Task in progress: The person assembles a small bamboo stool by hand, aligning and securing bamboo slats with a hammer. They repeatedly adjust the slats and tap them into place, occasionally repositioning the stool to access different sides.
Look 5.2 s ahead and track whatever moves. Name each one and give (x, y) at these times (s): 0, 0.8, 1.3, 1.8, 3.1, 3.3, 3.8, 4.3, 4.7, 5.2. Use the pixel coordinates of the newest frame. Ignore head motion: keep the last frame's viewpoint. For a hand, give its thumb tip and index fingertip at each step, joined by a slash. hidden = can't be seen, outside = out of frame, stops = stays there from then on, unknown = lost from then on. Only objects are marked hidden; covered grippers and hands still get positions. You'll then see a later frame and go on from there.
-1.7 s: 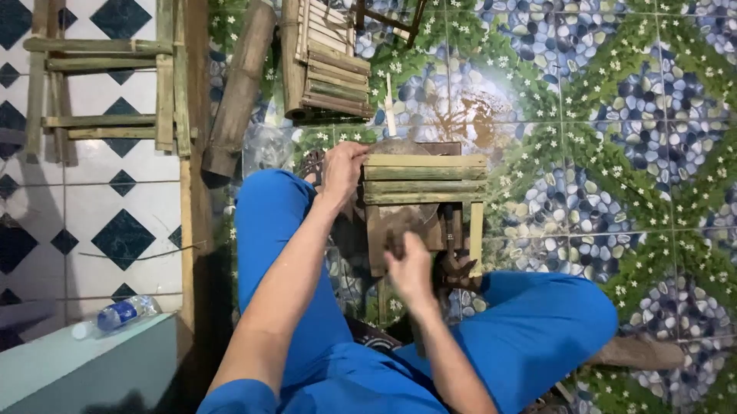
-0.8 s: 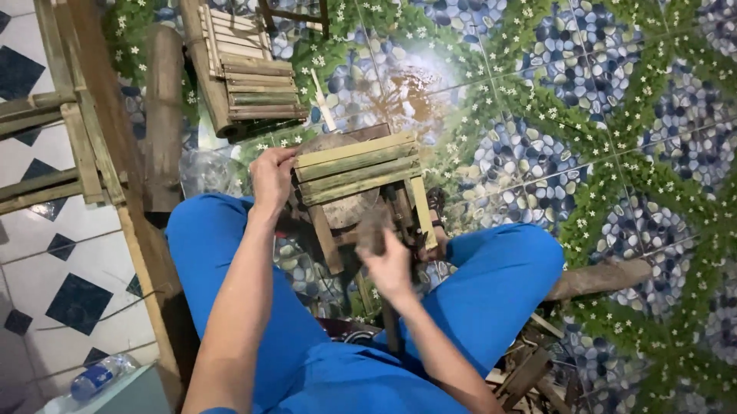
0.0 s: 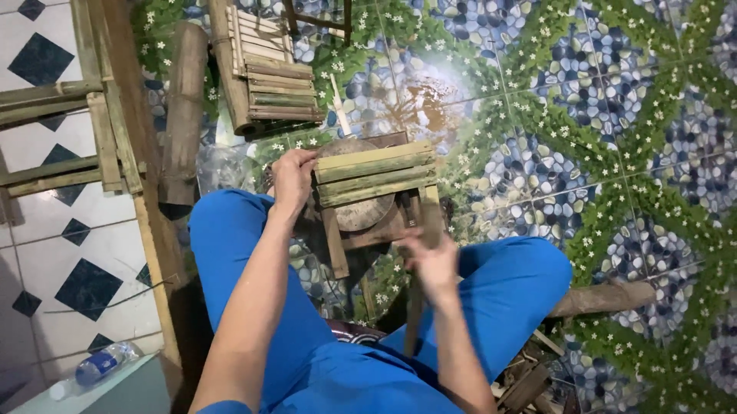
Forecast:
claw hammer with wooden handle: (424, 270) (450, 241) (471, 237) (399, 236) (359, 202) stops
right hand: (404, 235)/(415, 230) (440, 210)/(449, 203) (469, 204)/(472, 199) (372, 212)/(378, 206) (337, 185)/(345, 175) (341, 185)/(348, 174) (339, 183)/(345, 173) (343, 182)/(348, 178) (346, 181)/(352, 169) (346, 180)/(350, 170)

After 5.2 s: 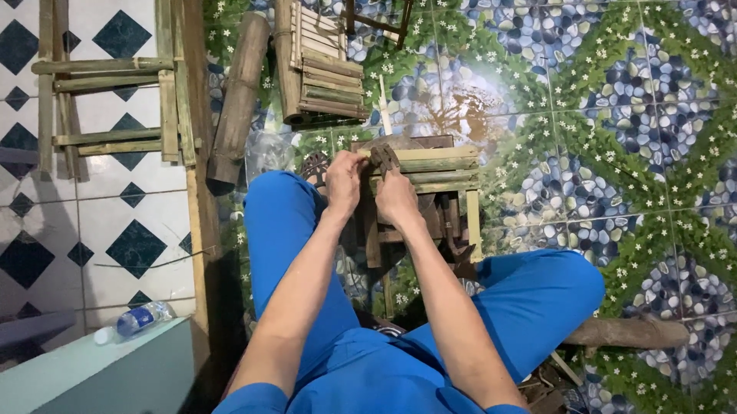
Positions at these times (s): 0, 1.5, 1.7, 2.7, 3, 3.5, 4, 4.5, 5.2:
claw hammer with wooden handle: (396, 201) (399, 201) (400, 202) (403, 212) (409, 215) (406, 211) stops
left hand: (366, 161)/(368, 159) (364, 165)/(363, 173) (364, 167)/(364, 176) (369, 167)/(366, 176) (369, 168)/(366, 157) stops
right hand: (386, 179)/(390, 170) (384, 178)/(391, 170) (383, 180)/(394, 169) (380, 184)/(391, 171) (388, 186)/(401, 171) (387, 182)/(403, 167) (381, 179)/(391, 169) (377, 184)/(386, 188) (382, 186)/(388, 171)

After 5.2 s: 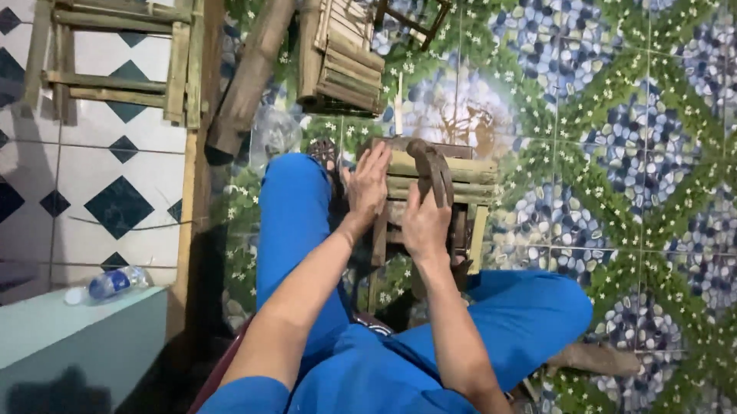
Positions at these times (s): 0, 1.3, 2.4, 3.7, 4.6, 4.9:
claw hammer with wooden handle: (426, 213) (431, 227) (421, 222) (424, 228) stops
left hand: (384, 166)/(392, 149) (382, 156)/(386, 144) (387, 169)/(393, 143) (396, 187)/(377, 175) (395, 192)/(382, 168) (392, 190)/(377, 168)
right hand: (414, 182)/(419, 168) (429, 198)/(449, 185) (407, 190)/(425, 176) (421, 197)/(443, 187) stops

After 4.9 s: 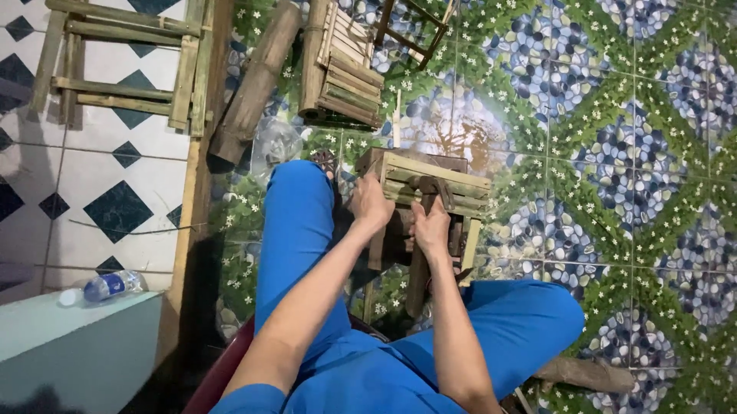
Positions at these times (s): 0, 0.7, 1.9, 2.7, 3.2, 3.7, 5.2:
claw hammer with wooden handle: (425, 238) (431, 238) (499, 252) (492, 233) (489, 234) (487, 236) (475, 233)
left hand: (389, 203)/(374, 181) (394, 184)/(389, 171) (389, 179)/(389, 159) (396, 199)/(386, 164) (391, 199)/(389, 157) (391, 200)/(389, 158) (387, 209)/(376, 173)
right hand: (417, 206)/(436, 199) (423, 204)/(425, 212) (504, 216)/(511, 212) (493, 202)/(496, 206) (492, 203)/(498, 204) (495, 201)/(499, 204) (484, 199)/(487, 201)

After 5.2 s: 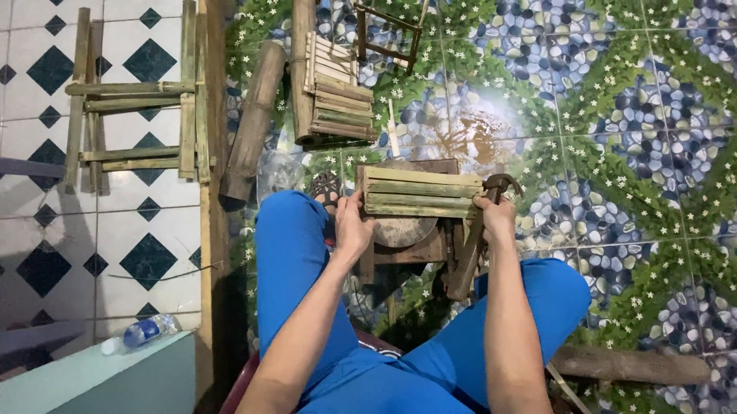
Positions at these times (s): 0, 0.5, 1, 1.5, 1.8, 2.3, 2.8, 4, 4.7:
claw hammer with wooden handle: (477, 233) (473, 244) (472, 244) (470, 246) (469, 244) (502, 235) (433, 239) (393, 204) (346, 197)
small bamboo stool frame with green slats: (421, 198) (415, 210) (410, 210) (410, 214) (409, 212) (410, 209) (412, 197) (416, 200) (412, 207)
left hand: (377, 225)/(360, 192) (370, 232)/(359, 211) (366, 233)/(354, 206) (363, 223)/(349, 195) (369, 214)/(350, 194) (364, 206)/(342, 185) (373, 201)/(355, 183) (379, 194)/(361, 177) (383, 196)/(361, 177)
right hand: (479, 196)/(483, 198) (475, 208)/(476, 211) (472, 205)/(474, 205) (471, 205)/(474, 206) (470, 201)/(475, 203) (516, 197)/(522, 196) (418, 223)/(430, 198) (375, 198)/(375, 172) (348, 210)/(343, 180)

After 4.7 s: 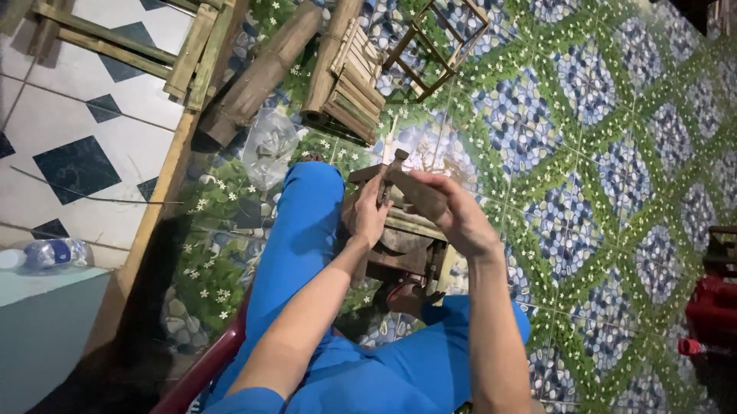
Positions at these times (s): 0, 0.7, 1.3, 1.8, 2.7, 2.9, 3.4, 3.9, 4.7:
claw hammer with wooden handle: (417, 193) (429, 173) (435, 162) (440, 167) (494, 264) (477, 265) (459, 260) (463, 253) (464, 249)
left hand: (392, 199)/(379, 172) (389, 197)/(379, 172) (392, 196)/(382, 170) (391, 199)/(382, 170) (389, 198)/(382, 170) (391, 199)/(387, 171) (393, 202)/(393, 175) (395, 208)/(377, 167) (369, 237)/(362, 202)
right hand: (419, 207)/(416, 176) (430, 151)/(440, 162) (431, 144)/(446, 151) (435, 154)/(452, 159) (501, 222)/(503, 218) (479, 227)/(482, 220) (461, 226)/(464, 222) (459, 223)/(465, 219) (462, 221)/(468, 218)

